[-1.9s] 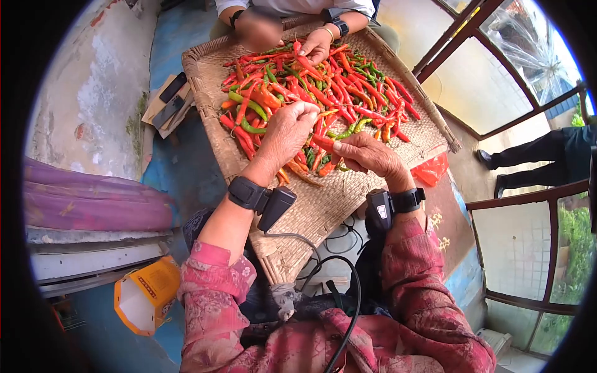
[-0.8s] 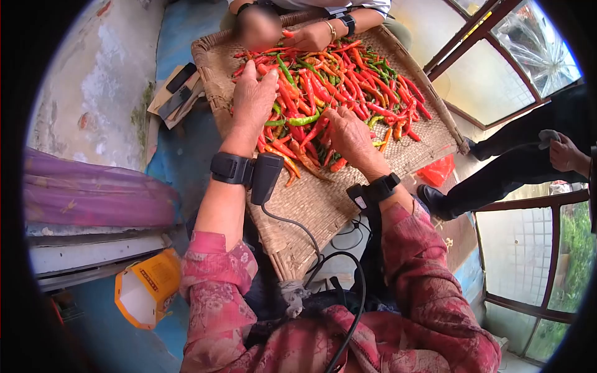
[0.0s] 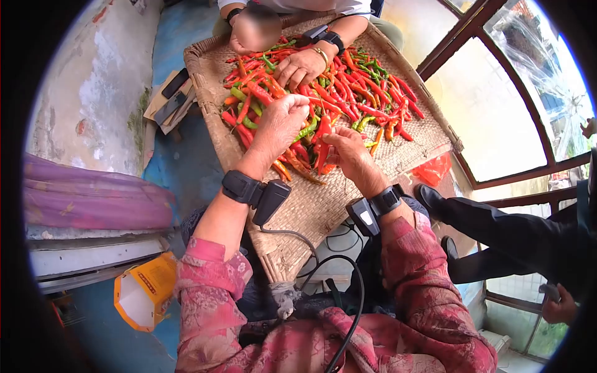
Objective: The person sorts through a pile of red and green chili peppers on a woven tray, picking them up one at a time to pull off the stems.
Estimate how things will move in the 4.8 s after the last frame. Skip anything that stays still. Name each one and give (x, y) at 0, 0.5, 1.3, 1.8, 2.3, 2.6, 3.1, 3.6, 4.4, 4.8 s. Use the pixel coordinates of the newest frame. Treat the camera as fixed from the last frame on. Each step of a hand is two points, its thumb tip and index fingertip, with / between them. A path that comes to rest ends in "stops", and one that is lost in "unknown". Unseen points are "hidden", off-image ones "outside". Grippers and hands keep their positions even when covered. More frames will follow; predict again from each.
red chili pepper: (324, 131) (322, 113) (266, 73) hidden hidden hidden hidden hidden hidden hidden
red chili pepper: hidden hidden (321, 114) (333, 118) (316, 113) (256, 79) hidden hidden hidden hidden
green chili pepper: hidden hidden hidden hidden hidden (320, 111) (321, 112) (285, 84) (278, 96) hidden
curved light green chili pepper: hidden (307, 139) (307, 139) (307, 139) (307, 139) (307, 139) (307, 139) (307, 139) (314, 118) (267, 100)
left hand: (307, 106)/(308, 103) (317, 97)/(318, 105) (281, 85)/(283, 82) (340, 116)/(342, 123) (316, 101)/(322, 107) (266, 80)/(276, 81) (258, 77)/(252, 71) (288, 81)/(294, 98) (316, 108)/(319, 118) (253, 80)/(262, 83)
right hand: (324, 134)/(321, 136) (334, 117)/(326, 131) (332, 125)/(337, 120) (340, 128)/(331, 142) (334, 124)/(327, 146) (338, 116)/(333, 119) (329, 133)/(335, 137) (329, 143)/(329, 142) (317, 131)/(318, 141) (342, 109)/(345, 108)

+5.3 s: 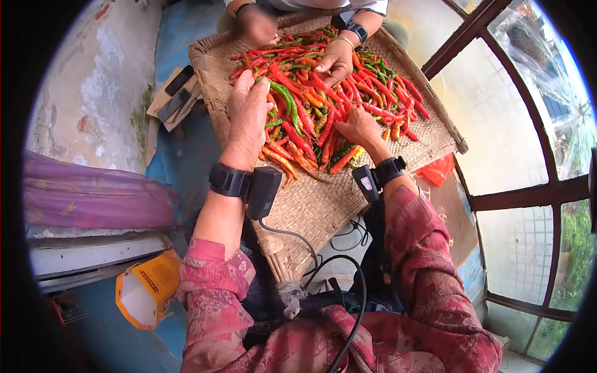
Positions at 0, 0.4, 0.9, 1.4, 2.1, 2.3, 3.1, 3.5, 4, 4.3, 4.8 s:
red chili pepper: hidden (377, 116) (309, 91) (255, 93) hidden hidden hidden hidden hidden hidden hidden
long red chili pepper: hidden hidden (369, 129) (336, 118) (269, 97) (274, 109) hidden hidden hidden hidden hidden
red chili pepper: hidden hidden hidden hidden hidden (327, 133) (283, 97) (252, 75) hidden hidden hidden
orange-red chili pepper: hidden hidden hidden hidden hidden hidden hidden hidden (331, 118) (274, 73) hidden
left hand: (266, 76)/(251, 72) (329, 112)/(329, 111) (308, 85)/(316, 93) (309, 97)/(312, 98) (261, 77)/(264, 77) (262, 76)/(253, 67) (273, 75)/(282, 78) (264, 75)/(267, 72) (334, 106)/(336, 115) (254, 67)/(258, 71) (299, 92)/(303, 88)
right hand: (340, 123)/(351, 119) (362, 127)/(360, 121) (366, 104)/(355, 113) (338, 114)/(324, 115) (326, 141)/(336, 139) (326, 145)/(335, 142) (339, 131)/(344, 139) (334, 143)/(343, 144) (340, 124)/(335, 141) (341, 127)/(338, 122) (357, 132)/(353, 126)

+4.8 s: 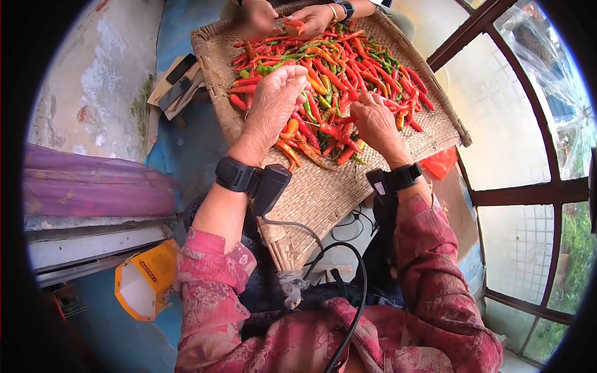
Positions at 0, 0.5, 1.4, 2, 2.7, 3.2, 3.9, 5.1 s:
red chili pepper: hidden hidden (351, 100) (296, 69) hidden hidden hidden hidden
thick orange-red chili pepper: hidden hidden hidden hidden (354, 103) (339, 96) (288, 68) hidden
left hand: (304, 76)/(308, 73) (343, 93)/(345, 101) (336, 89)/(338, 94) (304, 62)/(311, 68) (338, 94)/(340, 94) (342, 91)/(344, 98) (278, 57)/(277, 56) (349, 89)/(349, 89)
right hand: (361, 120)/(357, 114) (345, 117)/(348, 134) (354, 117)/(357, 129) (344, 111)/(345, 112) (352, 113)/(353, 106) (343, 113)/(344, 123) (352, 131)/(343, 126) (354, 99)/(346, 113)

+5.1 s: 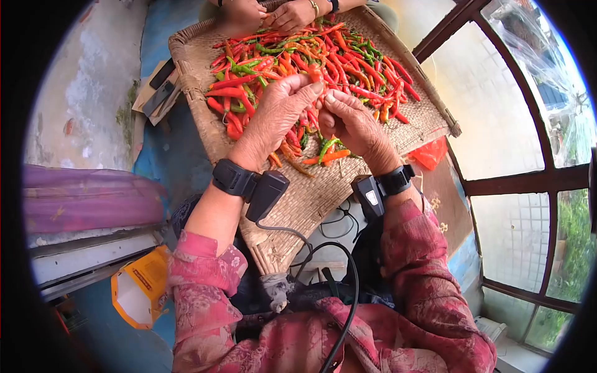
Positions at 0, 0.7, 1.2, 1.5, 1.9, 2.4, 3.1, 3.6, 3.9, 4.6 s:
red chili pepper: (316, 79) (295, 80) hidden hidden hidden hidden hidden hidden hidden hidden
slender green chili pepper: hidden (339, 124) (349, 96) (292, 66) hidden hidden hidden hidden hidden hidden
dark green chili pepper: hidden (323, 145) (323, 145) (323, 145) (328, 127) (335, 106) (254, 67) hidden hidden hidden
orange chili pepper: (327, 157) (327, 157) (327, 157) (327, 157) (327, 157) (327, 157) (321, 136) (316, 93) (262, 78) hidden
left hand: (322, 83)/(325, 84) (287, 72)/(291, 66) (337, 116)/(337, 124) (272, 84)/(266, 77) (296, 88)/(292, 78) (332, 109)/(328, 104) (262, 68)/(253, 65) (309, 77)/(315, 88) (255, 60)/(253, 57) (305, 87)/(307, 84)
right hand: (330, 94)/(322, 109) (347, 121)/(347, 115) (348, 91)/(348, 101) (336, 133)/(332, 129) (334, 147)/(327, 142) (341, 112)/(340, 109) (336, 140)/(339, 138) (328, 114)/(328, 124) (330, 111)/(339, 103) (342, 105)/(346, 109)

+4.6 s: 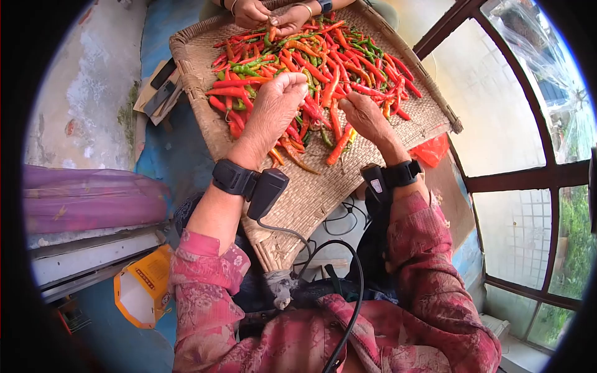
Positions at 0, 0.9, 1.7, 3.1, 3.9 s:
orange-red chili pepper: (329, 90) (262, 68) hidden hidden hidden
orange-red chili pepper: hidden (308, 121) (307, 93) hidden hidden
left hand: (307, 84)/(309, 81) (266, 59)/(260, 51) (301, 71)/(304, 79) (320, 85)/(316, 99) (247, 50)/(239, 50)
right hand: (344, 102)/(348, 106) (321, 120)/(309, 112) (311, 117)/(317, 113) (319, 110)/(327, 108) (380, 100)/(390, 87)

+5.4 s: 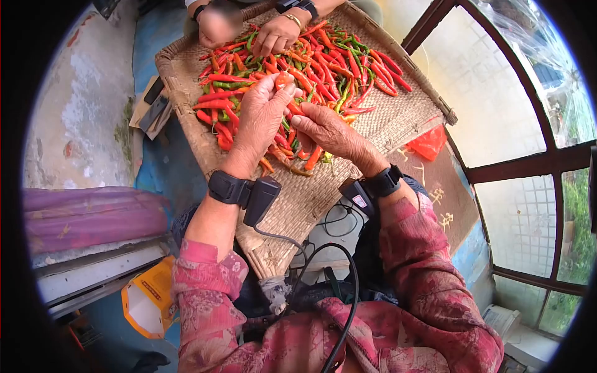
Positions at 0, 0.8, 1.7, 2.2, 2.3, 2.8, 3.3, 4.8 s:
orange-red chili pepper: (289, 94) (235, 66) hidden hidden hidden hidden hidden hidden
orange-red chili pepper: hidden (338, 109) (306, 99) (236, 81) hidden hidden hidden hidden
green chili pepper: hidden hidden hidden (316, 122) (316, 121) (313, 95) hidden hidden
light green chili pepper: hidden hidden hidden hidden hidden hidden (299, 131) (269, 79)
red chili pepper: hidden hidden hidden hidden hidden (313, 153) (313, 153) (319, 105)
left hand: (290, 82)/(294, 80) (242, 68)/(229, 56) (303, 88)/(302, 100) (245, 75)/(238, 66) (254, 75)/(253, 69) (311, 114)/(306, 109) (256, 80)/(245, 66) (267, 78)/(266, 70)
right hand: (292, 116)/(298, 132) (344, 116)/(343, 111) (307, 111)/(309, 117) (321, 127)/(332, 122) (324, 119)/(336, 116) (312, 99)/(316, 104) (307, 127)/(327, 129) (314, 119)/(315, 110)

